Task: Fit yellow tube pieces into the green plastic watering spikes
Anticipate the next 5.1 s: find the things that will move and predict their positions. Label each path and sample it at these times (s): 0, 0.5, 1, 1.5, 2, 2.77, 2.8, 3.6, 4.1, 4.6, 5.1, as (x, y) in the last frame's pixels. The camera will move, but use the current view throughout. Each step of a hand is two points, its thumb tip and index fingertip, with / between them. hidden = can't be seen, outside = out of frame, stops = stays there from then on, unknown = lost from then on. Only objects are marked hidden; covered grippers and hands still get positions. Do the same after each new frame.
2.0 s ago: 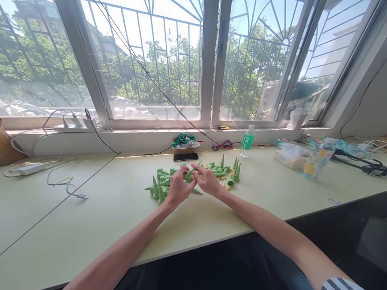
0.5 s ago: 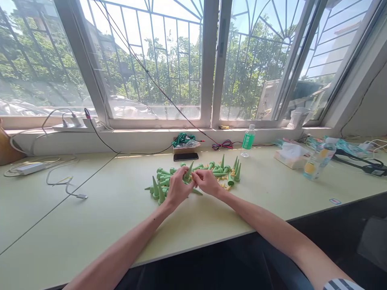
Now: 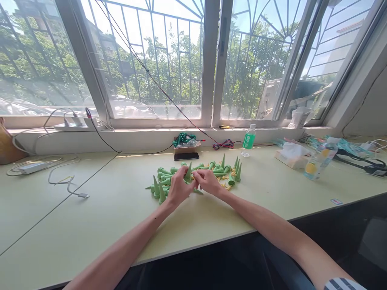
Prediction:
left hand: (195, 178)/(192, 174) (197, 177)/(193, 169) (188, 167)/(183, 181) (191, 167)/(192, 171) (192, 169)/(191, 171) (193, 174)/(193, 171) (193, 174)/(193, 171) (188, 165)/(189, 173) (188, 166)/(193, 177) (193, 169)/(196, 174) (200, 180)/(198, 170)
right hand: (193, 172)/(197, 184) (195, 170)/(197, 179) (199, 166)/(197, 171) (196, 169)/(195, 174) (197, 170)/(197, 175) (198, 169)/(199, 176) (198, 169)/(199, 176) (198, 167)/(199, 174) (199, 166)/(199, 174) (199, 166)/(202, 174) (199, 168)/(203, 176)

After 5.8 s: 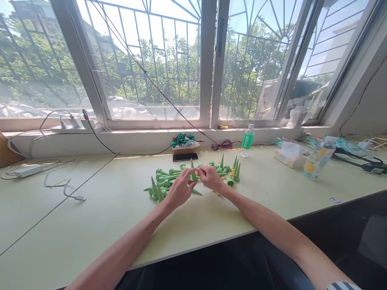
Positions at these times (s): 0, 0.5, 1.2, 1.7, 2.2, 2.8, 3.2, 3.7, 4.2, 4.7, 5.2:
left hand: (196, 182)/(199, 171) (197, 183)/(199, 172) (190, 167)/(191, 176) (194, 169)/(192, 174) (195, 174)/(192, 171) (197, 178)/(194, 170) (196, 174)/(194, 168) (188, 168)/(192, 177) (188, 168)/(192, 178) (190, 168)/(197, 178) (194, 172)/(196, 173)

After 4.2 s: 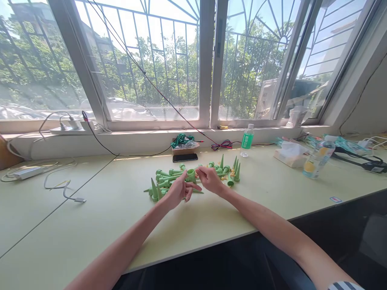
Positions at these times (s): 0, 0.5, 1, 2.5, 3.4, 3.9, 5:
left hand: (188, 169)/(192, 178) (190, 168)/(197, 179) (194, 173)/(196, 174) (196, 183)/(201, 173) (194, 170)/(193, 176) (199, 179)/(194, 171) (197, 176)/(192, 168)

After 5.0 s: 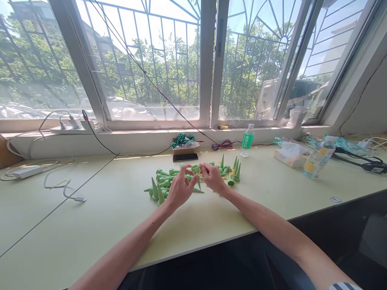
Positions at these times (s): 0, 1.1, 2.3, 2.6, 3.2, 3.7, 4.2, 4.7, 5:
left hand: (197, 176)/(193, 168) (190, 170)/(201, 186) (199, 179)/(199, 184) (200, 179)/(199, 181) (201, 181)/(199, 179) (199, 182)/(200, 178) (199, 182)/(197, 181) (199, 181)/(198, 181) (199, 179)/(195, 185)

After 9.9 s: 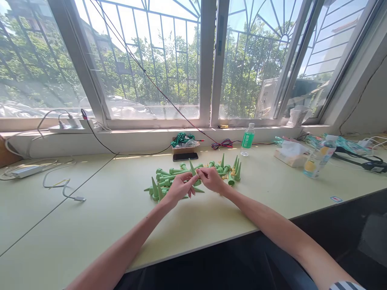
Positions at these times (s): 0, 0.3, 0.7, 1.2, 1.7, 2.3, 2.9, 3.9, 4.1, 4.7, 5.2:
green plastic watering spike: (193, 171) (195, 172) (196, 172) (193, 172) (192, 171) (197, 174) (193, 172) (194, 172) (195, 172) (201, 167) (198, 168)
right hand: (197, 171)/(205, 179) (198, 171)/(204, 179) (198, 171)/(203, 179) (197, 171)/(204, 179) (197, 172)/(204, 180) (198, 172)/(204, 180) (196, 173)/(203, 182) (190, 180)/(201, 183) (190, 181)/(200, 183) (203, 162)/(208, 172) (200, 166)/(207, 174)

